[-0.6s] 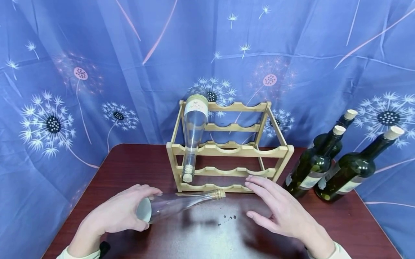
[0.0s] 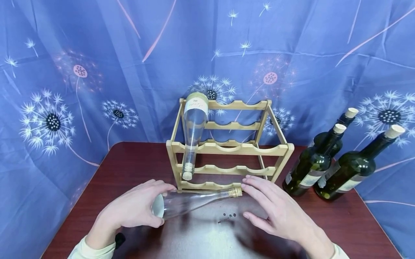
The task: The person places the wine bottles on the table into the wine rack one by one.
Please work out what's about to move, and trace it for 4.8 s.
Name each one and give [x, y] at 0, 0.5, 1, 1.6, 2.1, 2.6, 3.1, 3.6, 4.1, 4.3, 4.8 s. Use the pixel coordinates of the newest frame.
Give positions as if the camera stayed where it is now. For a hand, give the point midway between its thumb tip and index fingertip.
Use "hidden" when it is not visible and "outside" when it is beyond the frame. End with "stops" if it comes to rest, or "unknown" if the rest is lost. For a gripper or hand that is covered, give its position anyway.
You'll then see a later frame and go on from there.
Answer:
clear glass bottle with white and yellow label: [180, 203] [190, 204] [200, 210] [204, 211] [206, 209] [209, 206] [210, 203] [210, 205] [211, 207] [212, 207] [215, 207]
left hand: [170, 205] [178, 206] [189, 210] [197, 211] [198, 209] [195, 206] [192, 206] [191, 206] [192, 208] stops
right hand: [246, 201] [239, 204] [236, 206] [235, 206] [238, 203] [243, 201] [246, 202] [247, 204] [243, 207] [242, 207] [246, 206]

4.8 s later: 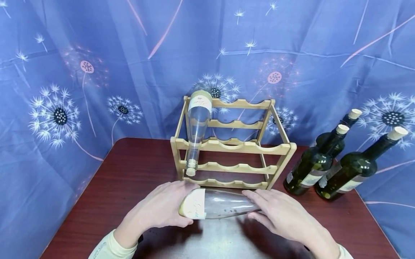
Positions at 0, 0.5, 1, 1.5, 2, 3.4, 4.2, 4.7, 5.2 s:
clear glass bottle with white and yellow label: [217, 204] [228, 201] [247, 200] [256, 194] [264, 181] [247, 130] [241, 114] [232, 114] [227, 116]
left hand: [197, 205] [188, 199] [175, 190] [171, 185] [170, 181] stops
right hand: [247, 203] [261, 201] [281, 201] [293, 198] [300, 191] [271, 162] [253, 139] [244, 131] [237, 131]

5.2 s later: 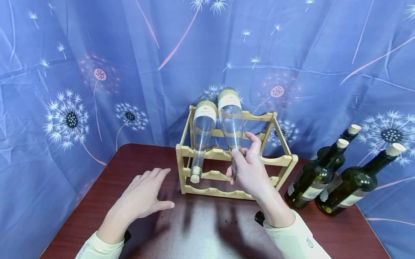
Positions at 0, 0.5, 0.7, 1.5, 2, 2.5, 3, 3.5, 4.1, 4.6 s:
right hand: [241, 140] [237, 139] [237, 138] [235, 139] [234, 140] [231, 140] [232, 144] [240, 145] [252, 154] [260, 164]

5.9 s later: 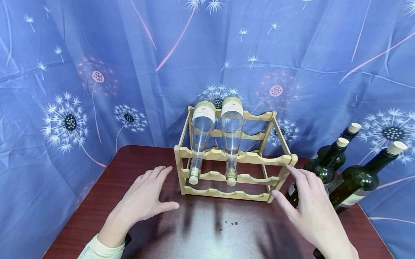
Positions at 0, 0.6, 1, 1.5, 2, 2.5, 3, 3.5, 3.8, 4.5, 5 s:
dark green corked wine bottle: [317, 173] [317, 173] [317, 173] [317, 173] [314, 176] [314, 175] [315, 176] [313, 181] [311, 184] [300, 187] [289, 188]
right hand: [283, 179] [320, 170] [331, 166] [325, 166] [319, 168] [321, 171] [323, 172] [320, 177] [318, 180] [304, 185] [293, 185]

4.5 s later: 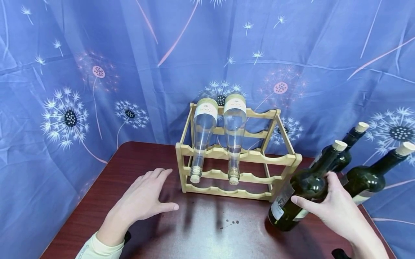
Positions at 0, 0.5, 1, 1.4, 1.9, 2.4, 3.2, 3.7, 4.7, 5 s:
dark green corked wine bottle: [305, 189] [295, 190] [289, 190] [285, 189] [273, 191] [265, 193] [251, 200] [246, 204] [240, 203] [238, 203]
left hand: [177, 186] [181, 189] [186, 193] [193, 198] [201, 201] [210, 202] [222, 213] [222, 212] [216, 210] [213, 210]
right hand: [308, 186] [297, 186] [289, 188] [287, 187] [276, 188] [267, 190] [252, 199] [248, 203] [242, 205] [246, 216]

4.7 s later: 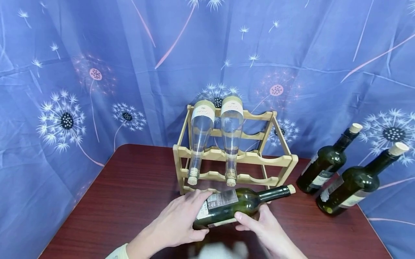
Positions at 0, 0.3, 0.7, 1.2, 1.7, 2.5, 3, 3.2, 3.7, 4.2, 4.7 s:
dark green corked wine bottle: [238, 204] [235, 205] [232, 205] [230, 208] [229, 213] [229, 220] [229, 221] [230, 222] [232, 224] [236, 224] [243, 224]
left hand: [214, 212] [211, 211] [209, 212] [206, 214] [204, 217] [202, 222] [203, 224] [204, 226] [206, 228] [208, 228] [204, 224]
right hand: [240, 206] [243, 217] [249, 225] [256, 220] [256, 212] [248, 221] [248, 222] [248, 221] [249, 219] [254, 221] [262, 222]

